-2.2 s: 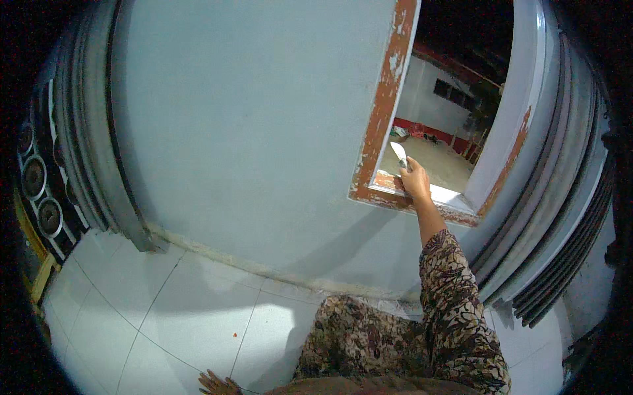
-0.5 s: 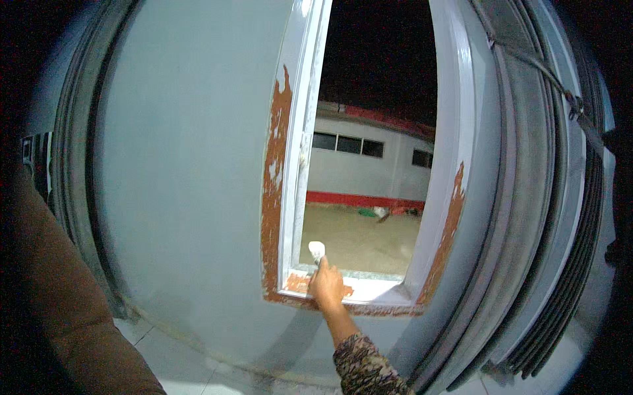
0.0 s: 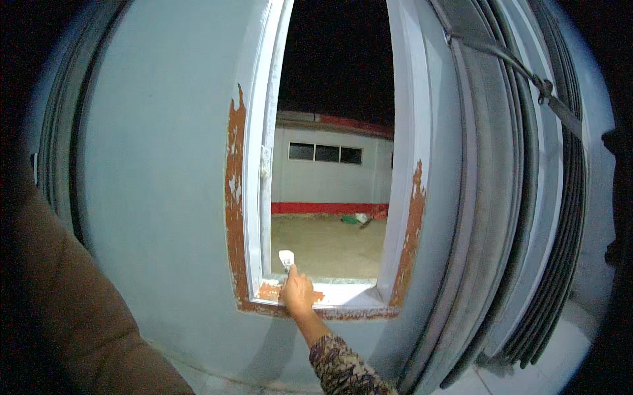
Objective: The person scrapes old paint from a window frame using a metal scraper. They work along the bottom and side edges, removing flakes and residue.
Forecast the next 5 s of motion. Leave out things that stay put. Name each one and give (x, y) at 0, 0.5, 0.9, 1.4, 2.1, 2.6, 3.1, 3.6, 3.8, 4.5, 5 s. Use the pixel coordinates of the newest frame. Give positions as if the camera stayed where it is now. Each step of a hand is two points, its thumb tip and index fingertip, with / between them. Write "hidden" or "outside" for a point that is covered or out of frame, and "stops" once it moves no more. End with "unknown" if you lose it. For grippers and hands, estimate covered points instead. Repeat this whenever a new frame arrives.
metal paint scraper: (288, 265) (341, 237) (417, 223) (417, 217) (416, 213) (418, 213) (416, 218) (416, 213) (415, 220) (419, 216) (421, 208)
left hand: (56, 121)/(48, 98) (206, 233)/(138, 144) (395, 263)/(390, 227) (407, 255)/(399, 235) (409, 254)/(397, 232) (409, 255)/(398, 228) (409, 259)/(400, 233) (410, 256)/(401, 233) (409, 255)/(398, 235) (409, 259)/(399, 234) (407, 261)/(396, 232)
right hand: (286, 280)/(293, 270) (339, 264)/(351, 243) (411, 249)/(422, 230) (409, 245)/(421, 225) (411, 240)/(420, 221) (414, 238)/(422, 219) (412, 241)/(420, 223) (413, 241)/(422, 222) (412, 241)/(421, 224) (415, 239)/(425, 219) (419, 233)/(427, 213)

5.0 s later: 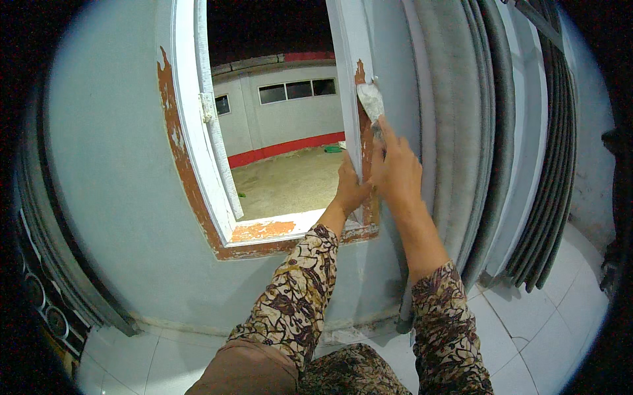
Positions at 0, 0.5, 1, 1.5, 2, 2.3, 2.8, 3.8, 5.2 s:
metal paint scraper: (375, 114) (378, 116) (378, 115) (378, 121) (377, 107) (378, 117) (376, 108) (374, 97) (372, 125)
right hand: (378, 142)/(384, 119) (385, 144)/(389, 123) (387, 141)/(390, 118) (385, 150)/(388, 128) (381, 139)/(387, 115) (385, 148)/(389, 124) (380, 140)/(387, 117) (378, 127)/(383, 106) (375, 156)/(381, 131)

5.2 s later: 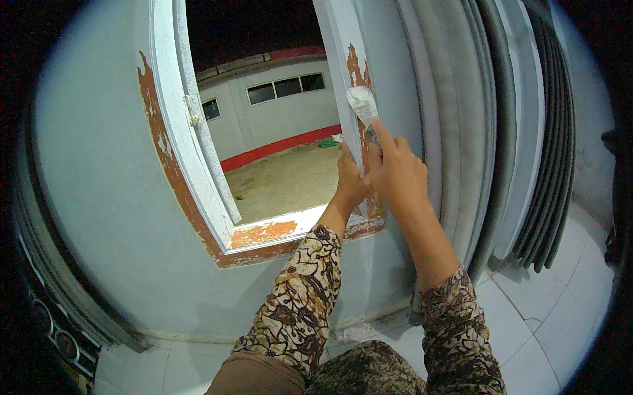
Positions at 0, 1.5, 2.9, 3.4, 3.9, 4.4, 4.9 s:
metal paint scraper: (368, 116) (366, 114) (360, 102) (362, 89) (363, 85) (360, 65) (369, 82)
right hand: (373, 148)/(378, 121) (371, 146)/(376, 121) (364, 138)/(369, 110) (367, 120)/(372, 96) (367, 114)/(372, 91) (366, 92)/(370, 68) (378, 113)/(382, 88)

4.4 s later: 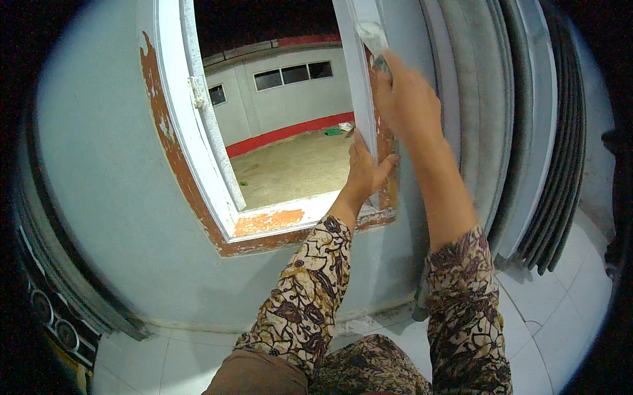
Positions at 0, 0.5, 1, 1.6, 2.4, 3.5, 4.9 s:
metal paint scraper: (378, 49) (386, 68) (391, 86) (382, 139) (318, 181) (327, 174) (310, 205)
left hand: (395, 159)/(357, 128) (393, 159)/(360, 128) (390, 160)/(357, 125) (323, 187)/(313, 172) (291, 214)/(283, 211) (292, 202)/(285, 208) (271, 234)/(265, 220)
right hand: (383, 78)/(387, 54) (395, 101)/(399, 76) (396, 121)/(401, 94) (387, 178)/(395, 143) (323, 195)/(333, 192) (333, 189)/(344, 186) (325, 222)/(334, 210)

